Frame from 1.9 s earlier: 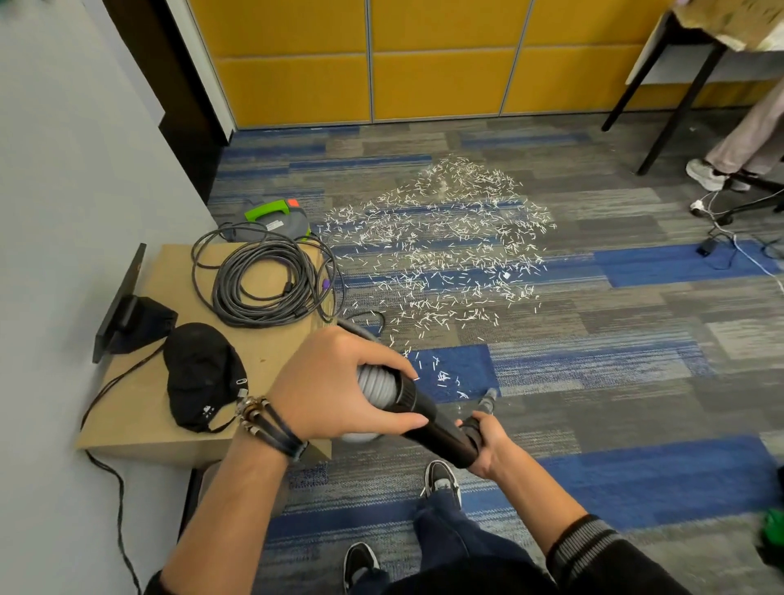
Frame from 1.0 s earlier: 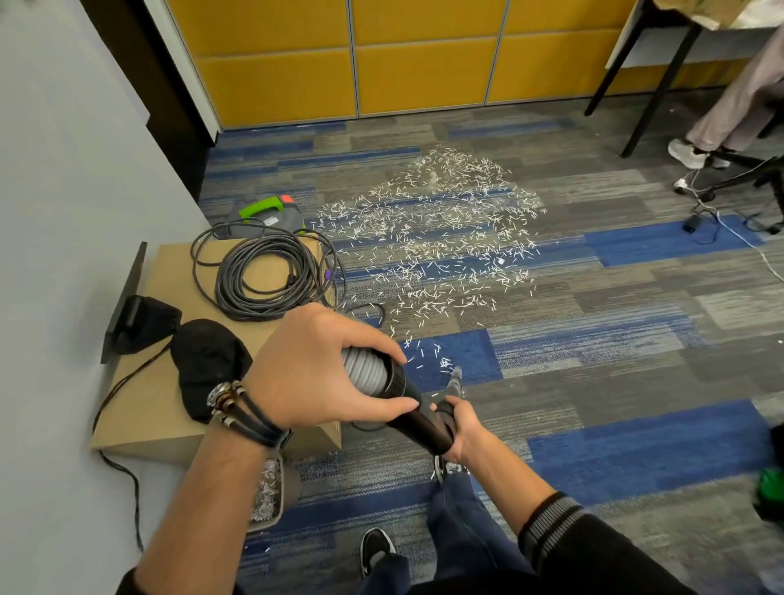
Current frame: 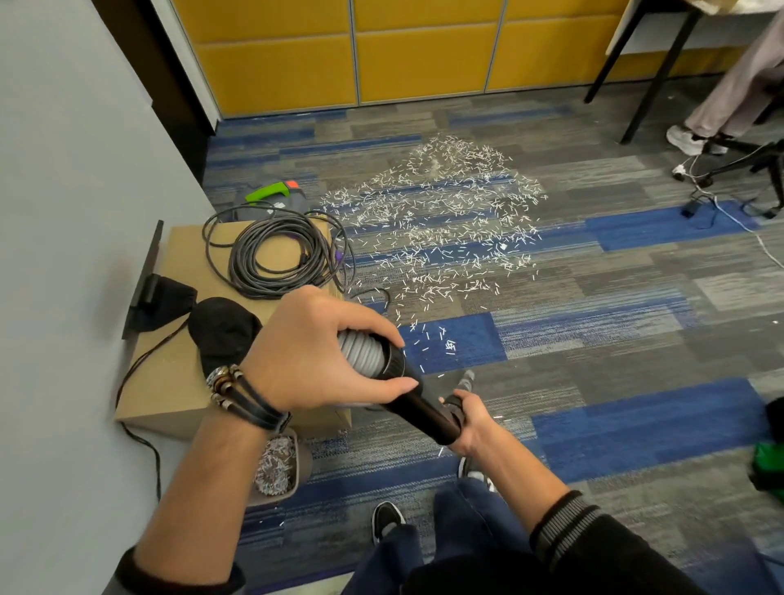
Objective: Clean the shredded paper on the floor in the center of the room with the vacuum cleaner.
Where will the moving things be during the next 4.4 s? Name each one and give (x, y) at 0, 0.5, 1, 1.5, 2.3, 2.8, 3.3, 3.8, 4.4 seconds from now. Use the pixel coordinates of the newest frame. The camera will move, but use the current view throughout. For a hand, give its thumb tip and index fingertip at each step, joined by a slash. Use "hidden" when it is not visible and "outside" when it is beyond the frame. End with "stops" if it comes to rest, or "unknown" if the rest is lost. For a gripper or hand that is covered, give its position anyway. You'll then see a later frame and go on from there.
black vacuum wand with gray hose: (434, 421) (445, 444) (477, 449) (424, 427) (490, 416) (476, 393) (476, 363) (465, 336) (465, 359)
left hand: (412, 379)/(403, 348) (423, 385)/(416, 352) (455, 379)/(444, 343) (393, 323)/(374, 309) (481, 360)/(453, 318) (465, 334)/(439, 270) (472, 260)/(438, 224) (468, 225)/(431, 189) (474, 287)/(427, 255)
right hand: (450, 392)/(440, 401) (473, 419)/(464, 429) (485, 424)/(477, 431) (454, 423)/(436, 424) (499, 424)/(490, 422) (472, 397)/(467, 400) (467, 383)/(460, 386) (448, 352)/(444, 356) (454, 360)/(442, 363)

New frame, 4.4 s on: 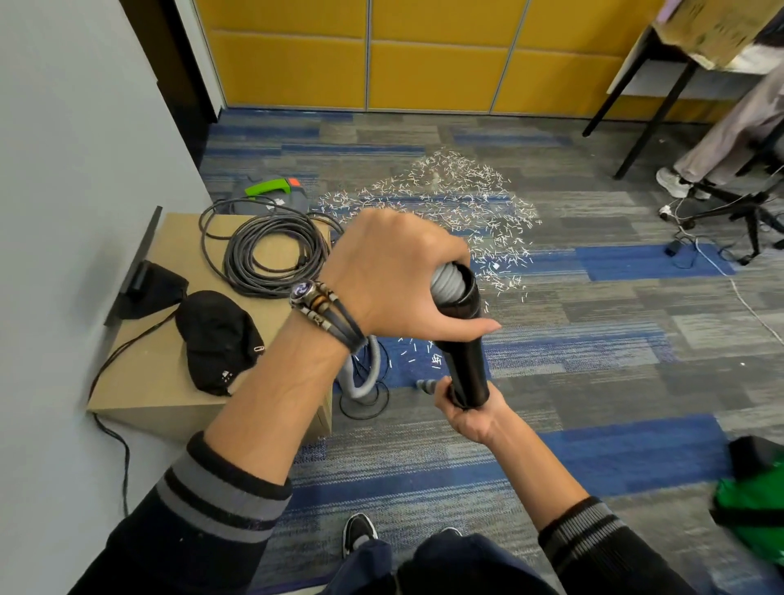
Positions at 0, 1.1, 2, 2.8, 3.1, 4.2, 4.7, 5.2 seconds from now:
black vacuum wand with gray hose: (469, 383) (476, 369) (443, 378) (449, 388) (460, 387) (482, 354) (505, 376) (494, 361)
left hand: (503, 319)/(453, 280) (483, 334)/(455, 306) (452, 332)/(429, 309) (448, 350)/(428, 335) (463, 341)/(444, 323) (507, 321)/(478, 310) (554, 332)/(517, 322) (549, 310)/(514, 301)
right hand: (452, 379)/(437, 381) (459, 358)/(454, 361) (422, 369)/(415, 375) (441, 373)/(439, 380) (442, 372)/(439, 378) (442, 345)/(446, 352) (455, 363)/(454, 369) (442, 351)/(436, 364)

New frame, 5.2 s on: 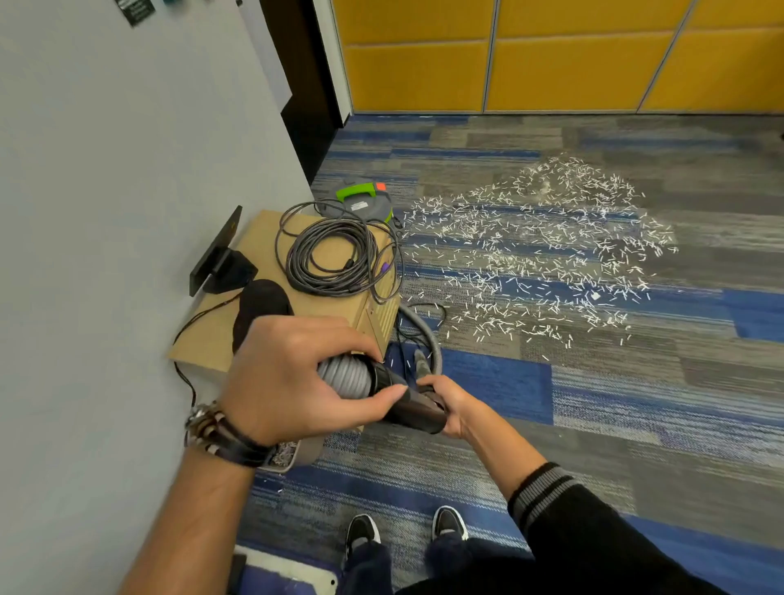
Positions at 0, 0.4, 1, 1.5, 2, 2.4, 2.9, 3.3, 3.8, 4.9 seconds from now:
black vacuum wand with gray hose: (424, 413) (433, 453) (443, 443) (440, 431) (444, 428) (444, 433) (434, 444) (428, 454) (439, 461) (417, 318)
left hand: (402, 379)/(376, 358) (417, 427)/(389, 399) (426, 421)/(400, 399) (428, 402)/(402, 385) (424, 386)/(392, 369) (443, 404)/(405, 379) (453, 424)/(417, 386) (441, 428)/(400, 389) (462, 472)/(424, 424) (369, 258)/(347, 238)
right hand: (415, 384)/(409, 396) (420, 416)/(411, 429) (439, 405)/(436, 414) (431, 397)/(427, 405) (433, 393)/(424, 404) (426, 403)/(421, 410) (417, 411)/(405, 423) (411, 424)/(403, 434) (421, 427)/(413, 441) (417, 323)/(418, 333)

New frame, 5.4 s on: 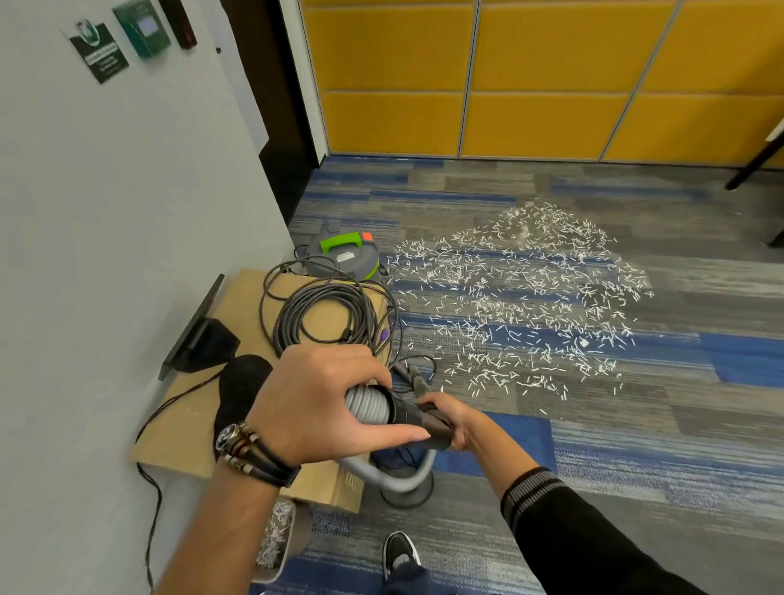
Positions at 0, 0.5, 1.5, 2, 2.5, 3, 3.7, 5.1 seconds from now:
black vacuum wand with gray hose: (431, 428) (438, 414) (459, 459) (489, 495) (450, 445) (429, 396) (504, 334) (503, 300)
left hand: (424, 429)/(386, 390) (418, 412)/(392, 377) (457, 442)/(414, 411) (502, 495)/(451, 448) (443, 476)/(420, 422) (393, 389)/(375, 361) (535, 287)/(509, 270) (537, 254)/(517, 241)
right hand: (413, 407)/(419, 414) (429, 396)/(428, 405) (446, 426)/(442, 437) (464, 455)/(460, 464) (441, 409)/(436, 421) (422, 374)/(420, 383) (464, 339)/(458, 350) (458, 311)/(455, 326)

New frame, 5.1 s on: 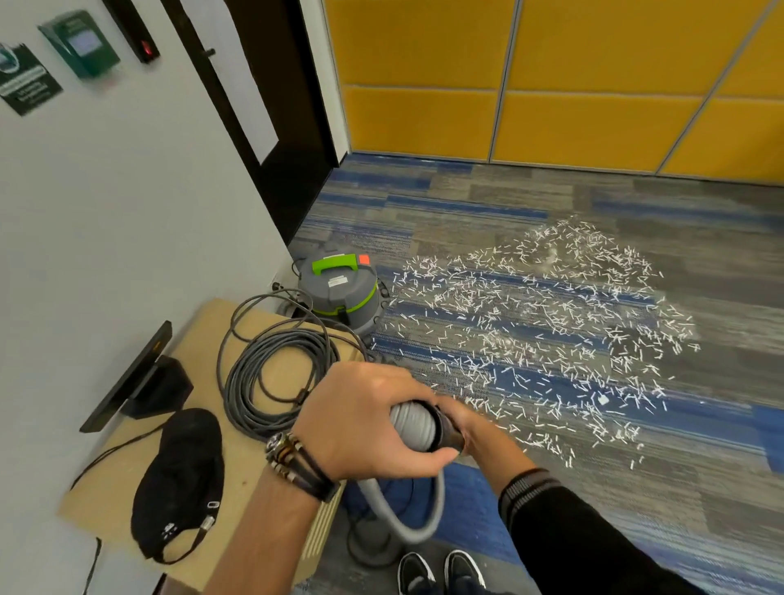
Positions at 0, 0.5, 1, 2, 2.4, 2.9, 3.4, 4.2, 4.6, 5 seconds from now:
black vacuum wand with gray hose: (448, 434) (444, 374) (489, 331) (492, 321) (513, 332) (495, 317) (500, 362) outside outside outside
left hand: (453, 452)/(437, 411) (448, 365)/(427, 341) (536, 291)/(506, 282) (526, 290)/(507, 279) (559, 299)/(537, 281) (511, 290)/(493, 275) (533, 322)/(516, 298) outside outside outside
right hand: (413, 407)/(412, 419) (416, 360)/(417, 372) (448, 345)/(446, 357) (455, 321)/(459, 328) (467, 333)/(467, 343) (464, 309)/(467, 316) (458, 359)/(455, 370) (485, 514)/(472, 518) outside (545, 575)/(534, 594)

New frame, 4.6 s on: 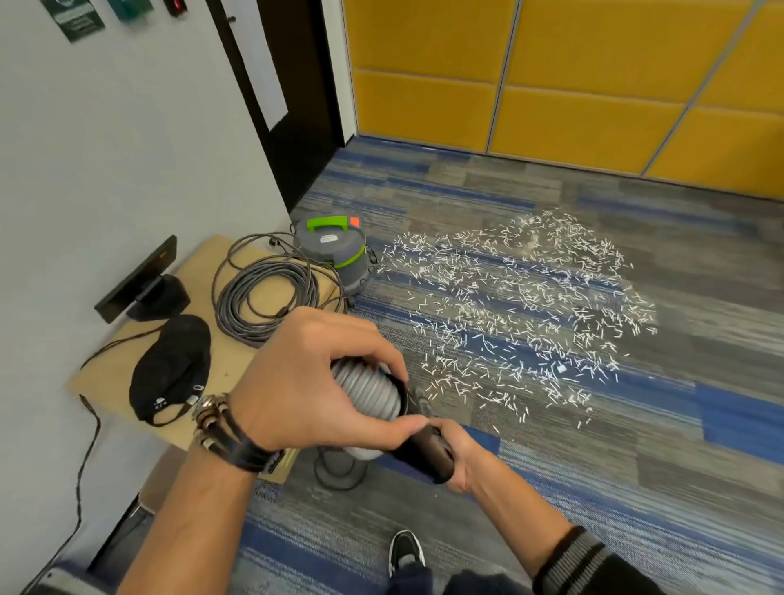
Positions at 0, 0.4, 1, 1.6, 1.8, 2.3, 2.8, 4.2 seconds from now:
black vacuum wand with gray hose: (430, 454) (463, 463) (511, 526) (495, 492) (507, 510) (495, 512) (517, 502) (540, 532)
left hand: (423, 416)/(402, 379) (480, 462)/(470, 427) (573, 556)/(560, 510) (536, 552)/(527, 489) (553, 553)/(545, 495) (540, 536)/(539, 489) (544, 519)/(539, 478) (567, 566)/(562, 514)
right hand: (419, 429)/(409, 438) (449, 422)/(439, 434) (475, 471)/(461, 482) (467, 438)/(462, 450) (479, 454)/(472, 467) (469, 459)/(455, 468) (494, 453)/(487, 463) (514, 471)/(504, 478)

